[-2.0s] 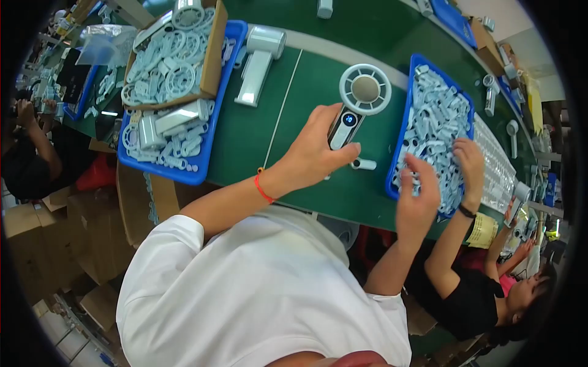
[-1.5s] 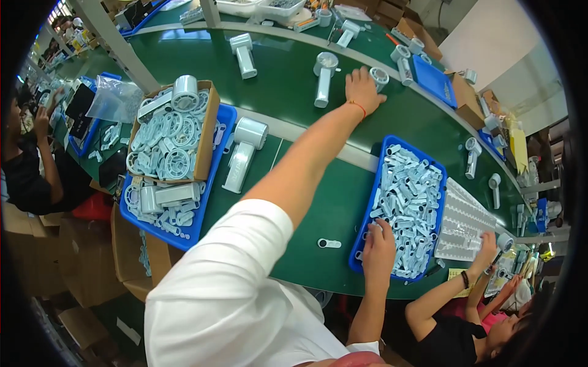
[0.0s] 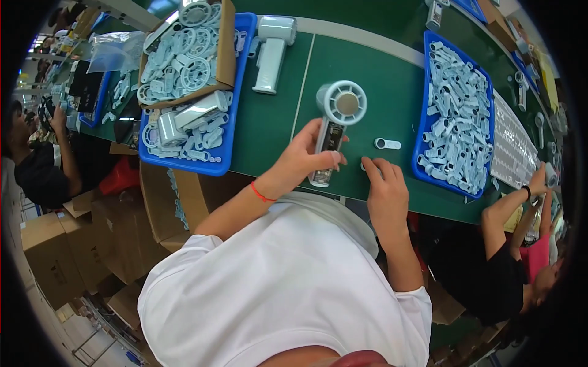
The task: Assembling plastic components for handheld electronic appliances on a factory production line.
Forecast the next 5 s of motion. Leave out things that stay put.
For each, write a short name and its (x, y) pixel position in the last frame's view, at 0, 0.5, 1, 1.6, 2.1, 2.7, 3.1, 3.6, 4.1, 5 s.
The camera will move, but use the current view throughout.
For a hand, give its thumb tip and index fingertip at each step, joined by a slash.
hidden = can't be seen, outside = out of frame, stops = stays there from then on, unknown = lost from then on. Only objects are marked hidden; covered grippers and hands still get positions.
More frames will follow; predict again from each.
pale blue handheld fan: (334, 128) (357, 123) (365, 132) (376, 136) (377, 138) (382, 141) (399, 177) (349, 150) (351, 148) (355, 146)
left hand: (338, 156)/(339, 127) (365, 173)/(354, 117) (364, 173)/(353, 123) (367, 172)/(365, 137) (369, 172)/(366, 149) (368, 182)/(367, 140) (323, 162)/(325, 158) (342, 169)/(350, 139) (343, 162)/(353, 139) (344, 151)/(347, 141)
right hand: (376, 176)/(369, 162) (364, 158)/(371, 139) (369, 155)/(375, 147) (383, 153)/(378, 120) (379, 154)/(373, 122) (364, 152)/(378, 119) (361, 156)/(363, 151) (360, 170)/(366, 137) (362, 167)/(363, 142) (359, 163)/(365, 140)

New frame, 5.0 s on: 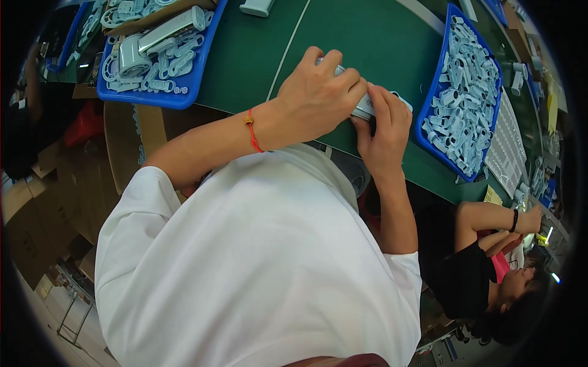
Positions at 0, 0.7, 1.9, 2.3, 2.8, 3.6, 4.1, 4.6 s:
pale blue handheld fan: (354, 95) (365, 77) (353, 109) (354, 109) (371, 81) (367, 69) (369, 75) (376, 64)
left hand: (342, 97)/(348, 85) (352, 103)/(361, 88) (331, 114)/(355, 95) (341, 111)/(352, 97) (367, 111)/(365, 88) (362, 142)/(357, 72) (343, 124)/(351, 66) (353, 122)/(358, 66)
right hand: (357, 113)/(370, 88) (345, 118)/(389, 85) (353, 133)/(365, 104) (352, 130)/(367, 101) (355, 124)/(394, 95) (358, 113)/(363, 87) (364, 100)/(367, 90) (385, 85)/(378, 99)

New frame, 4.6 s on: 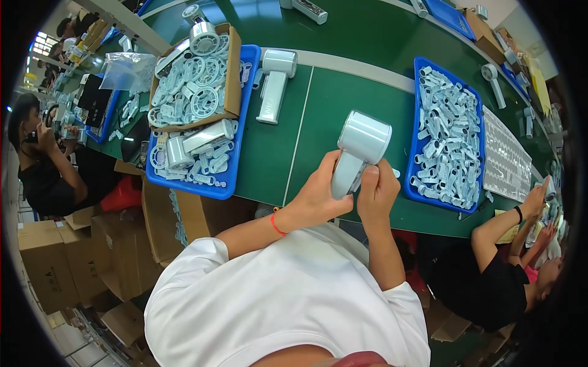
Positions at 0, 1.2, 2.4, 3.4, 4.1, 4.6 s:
pale blue handheld fan: (356, 154) (377, 135) (385, 70) (378, 94) stops
pale blue handheld fan: (304, 8) (304, 8) (304, 8) outside (349, 151) (356, 158)
small pale blue cover plate: hidden (377, 160) hidden (372, 192) (366, 180) (362, 180)
left hand: (351, 199)/(349, 154) (362, 183)/(365, 148) (393, 88)/(367, 87) (383, 14)/outside (359, 195)/(348, 148) (360, 201)/(346, 151)
right hand: (368, 166)/(369, 176) (380, 155)/(377, 156) (350, 211)/(351, 198) (372, 193)/(368, 178) (366, 182)/(373, 165) (361, 181)/(368, 171)

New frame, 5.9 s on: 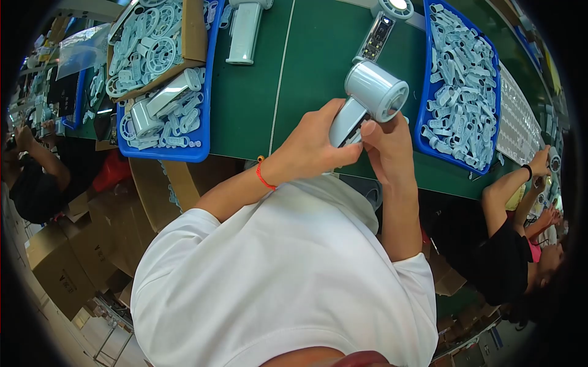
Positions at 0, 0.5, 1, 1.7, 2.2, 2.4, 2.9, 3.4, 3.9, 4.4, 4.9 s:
pale blue handheld fan: (363, 106) (361, 98) (358, 98) (327, 92) (343, 88) (344, 86) (340, 81) (345, 76) (342, 77) stops
small pale blue cover plate: (356, 137) (359, 134) (362, 132) (360, 124) (352, 117) (352, 115) (346, 107) (356, 99) (358, 107) (354, 107) (350, 107)
left hand: (360, 151)/(352, 118) (358, 144)/(341, 86) (358, 157)/(342, 90) (333, 120)/(330, 84) (349, 139)/(328, 77) (348, 136)/(324, 76) (344, 124)/(322, 74) (357, 126)/(328, 68) (360, 137)/(327, 70) (358, 132)/(325, 69) (351, 126)/(324, 73)
right hand: (371, 122)/(365, 91) (361, 112)/(362, 114) (385, 118)/(372, 124) (363, 118)/(362, 108) (351, 118)/(359, 106) (350, 116)/(356, 105) (344, 104)/(353, 102) (351, 94)/(358, 91) (359, 99)/(360, 83) (357, 103)/(363, 91) (353, 101)/(359, 98)

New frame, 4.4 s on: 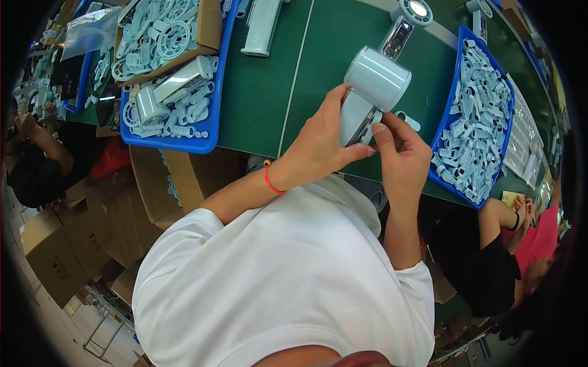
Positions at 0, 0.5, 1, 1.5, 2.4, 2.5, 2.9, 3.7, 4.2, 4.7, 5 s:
pale blue handheld fan: (367, 98) (364, 99) (372, 103) (369, 103) (376, 107) (375, 111) (371, 108) (385, 112) (372, 102) (379, 101) (380, 103)
left hand: (372, 154)/(348, 84) (366, 147)/(346, 88) (370, 154)/(352, 95) (367, 152)/(357, 101) (372, 151)/(368, 117) (371, 145)/(371, 106) (354, 130)/(366, 94) (372, 134)/(368, 97) (375, 150)/(360, 91) (374, 146)/(357, 86) (372, 148)/(356, 87)
right hand: (376, 125)/(382, 112) (373, 123)/(377, 119) (374, 126)/(374, 128) (367, 123)/(369, 109) (387, 128)/(370, 89) (390, 120)/(379, 87) (375, 124)/(373, 91) (391, 134)/(370, 107) (389, 112)/(373, 91) (397, 113)/(372, 89) (410, 130)/(369, 87)

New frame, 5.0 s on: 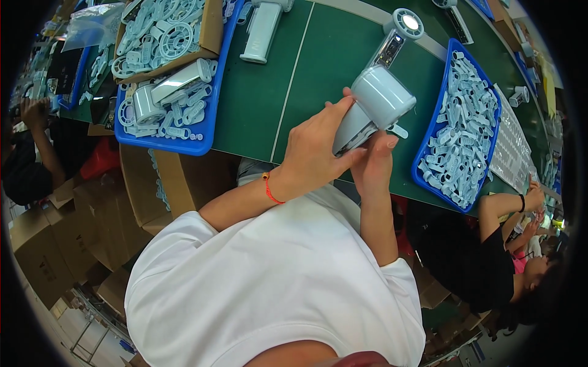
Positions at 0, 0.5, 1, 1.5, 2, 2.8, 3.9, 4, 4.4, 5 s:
pale blue handheld fan: (370, 112) (384, 114) (356, 136) (331, 112) (336, 139) (338, 142) outside stops
pale blue handheld fan: hidden hidden hidden hidden hidden hidden outside outside outside (247, 66)
small pale blue cover plate: (362, 137) (357, 134) (351, 130) (346, 127) hidden hidden hidden hidden hidden hidden
left hand: (362, 155)/(348, 96) (356, 149)/(351, 101) (309, 124)/(312, 109) (304, 123)/(310, 108) (338, 153)/(345, 124) (328, 146)/(337, 124) outside outside outside (280, 108)/(276, 74)
right hand: (400, 137)/(360, 96) (342, 127)/(358, 94) (316, 133)/(326, 120) (311, 139)/(324, 106) (346, 157)/(352, 120) (339, 155)/(353, 130) (441, 127)/(448, 104) (441, 128)/(445, 109) (464, 123)/(465, 110) (357, 156)/(353, 146)

